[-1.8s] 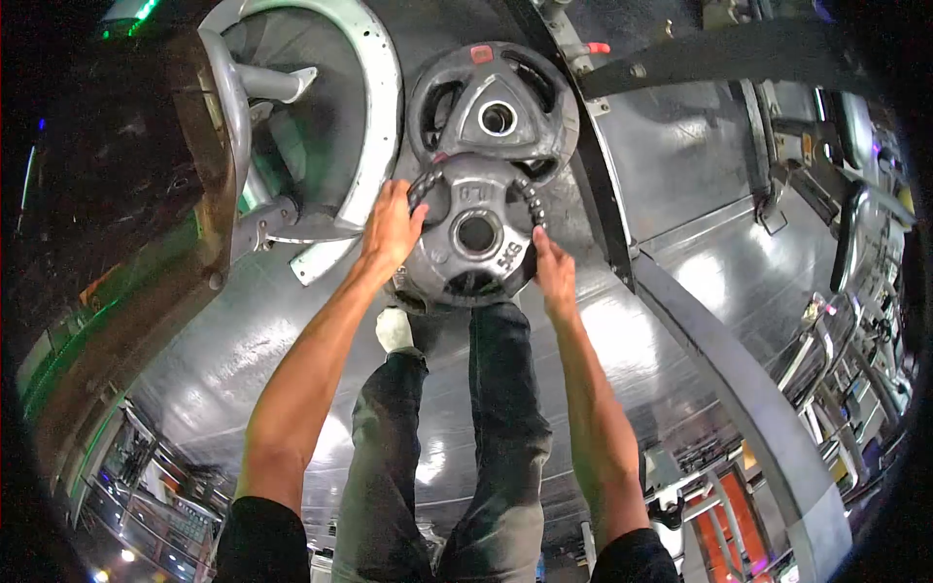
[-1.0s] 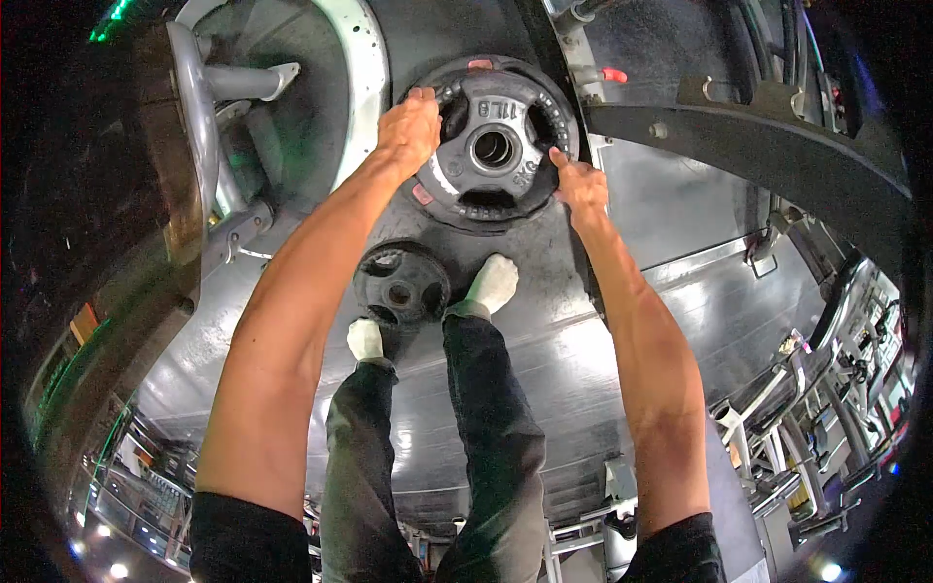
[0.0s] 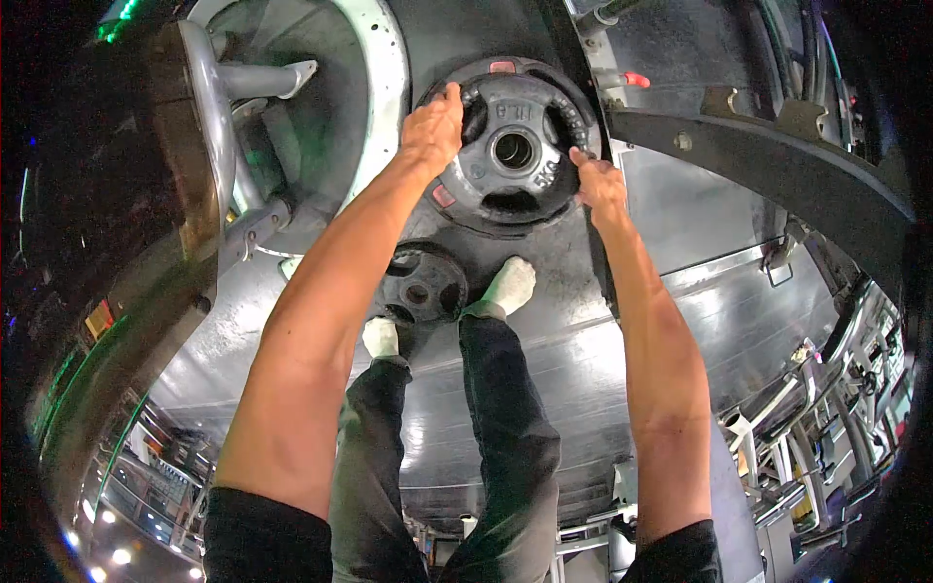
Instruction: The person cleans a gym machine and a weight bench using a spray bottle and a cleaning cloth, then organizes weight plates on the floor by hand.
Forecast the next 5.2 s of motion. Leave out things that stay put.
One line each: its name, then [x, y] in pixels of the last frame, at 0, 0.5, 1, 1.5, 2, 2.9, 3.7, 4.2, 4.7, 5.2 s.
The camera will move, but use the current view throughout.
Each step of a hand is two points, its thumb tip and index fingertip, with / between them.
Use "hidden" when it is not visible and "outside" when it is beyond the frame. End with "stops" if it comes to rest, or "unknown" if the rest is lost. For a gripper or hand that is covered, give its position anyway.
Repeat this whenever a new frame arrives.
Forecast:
black 5 kg weight plate: [418, 289] [418, 289] [418, 289] [419, 286] [423, 286] [421, 307] [489, 236] [520, 148] stops
left hand: [457, 121]/[447, 97] [457, 119]/[451, 96] [424, 165]/[413, 146] [391, 293]/[360, 275] [410, 284]/[365, 272] [405, 313]/[363, 287] [469, 240]/[403, 195] [496, 146]/[435, 104] [490, 147]/[443, 119] [460, 179]/[430, 138]
right hand: [569, 152]/[579, 172] [569, 153]/[579, 171] [576, 192]/[579, 201] [460, 295]/[474, 285] [456, 292]/[475, 282] [460, 318]/[477, 299] [547, 260]/[569, 250] [583, 168]/[609, 159] [576, 167]/[600, 163] [579, 198]/[599, 184]

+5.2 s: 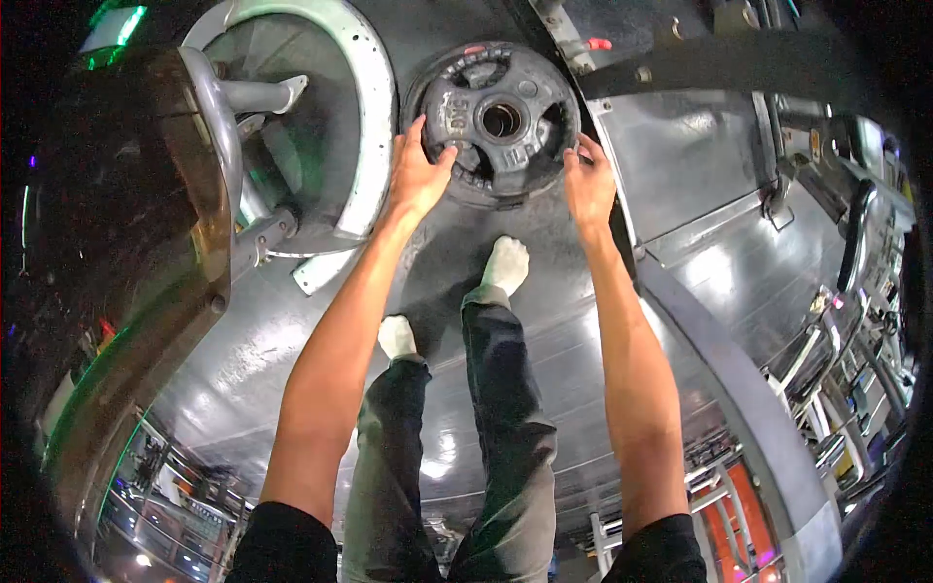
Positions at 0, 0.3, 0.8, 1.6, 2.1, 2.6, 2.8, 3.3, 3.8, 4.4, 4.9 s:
black 5 kg weight plate: [500, 120] [511, 149] stops
left hand: [451, 152]/[419, 120] [439, 273]/[425, 241] [477, 414]/[477, 410] [547, 546]/[542, 545] outside/[555, 580] outside outside outside outside [789, 548]/[788, 543] [848, 494]/[844, 493]
right hand: [565, 153]/[582, 139] [553, 278]/[553, 263] [543, 430]/[538, 415] [564, 540]/[570, 529] [566, 579]/[572, 571] outside outside outside outside [776, 551]/[777, 544] [820, 508]/[822, 504]

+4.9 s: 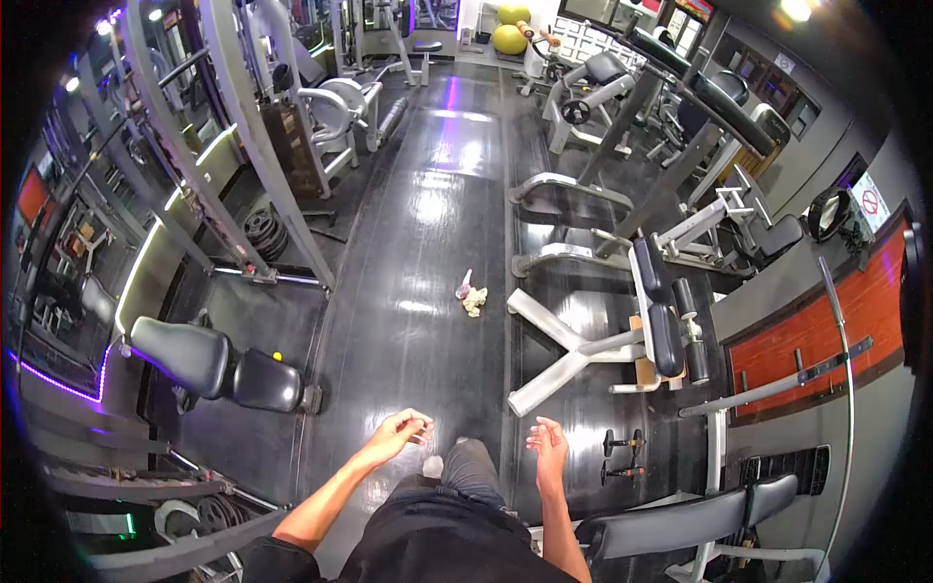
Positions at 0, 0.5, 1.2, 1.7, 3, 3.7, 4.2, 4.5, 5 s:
spray bottle with pink nozzle: [464, 287] [464, 287] [464, 287] [464, 284] [456, 228] [414, 200] [398, 216] [371, 267] [307, 438]
pale yellow cleaning cloth: [475, 302] [475, 302] [475, 302] [473, 303] [441, 300] [416, 274] [413, 287] [389, 335] [372, 489]
left hand: [419, 419]/[429, 422] [453, 285]/[460, 287] [470, 260]/[472, 261] [477, 300]/[477, 301] [420, 275]/[431, 280] [391, 256]/[403, 243] [388, 273]/[395, 259] [369, 336]/[372, 318] [380, 520]/[354, 499]
right hand: [541, 426]/[537, 419] [532, 291]/[528, 288] [484, 243]/[488, 243] [462, 281]/[476, 283] [457, 239]/[458, 230] [427, 207]/[413, 203] [402, 229]/[388, 218] [371, 286]/[350, 276] [317, 454]/[272, 452]

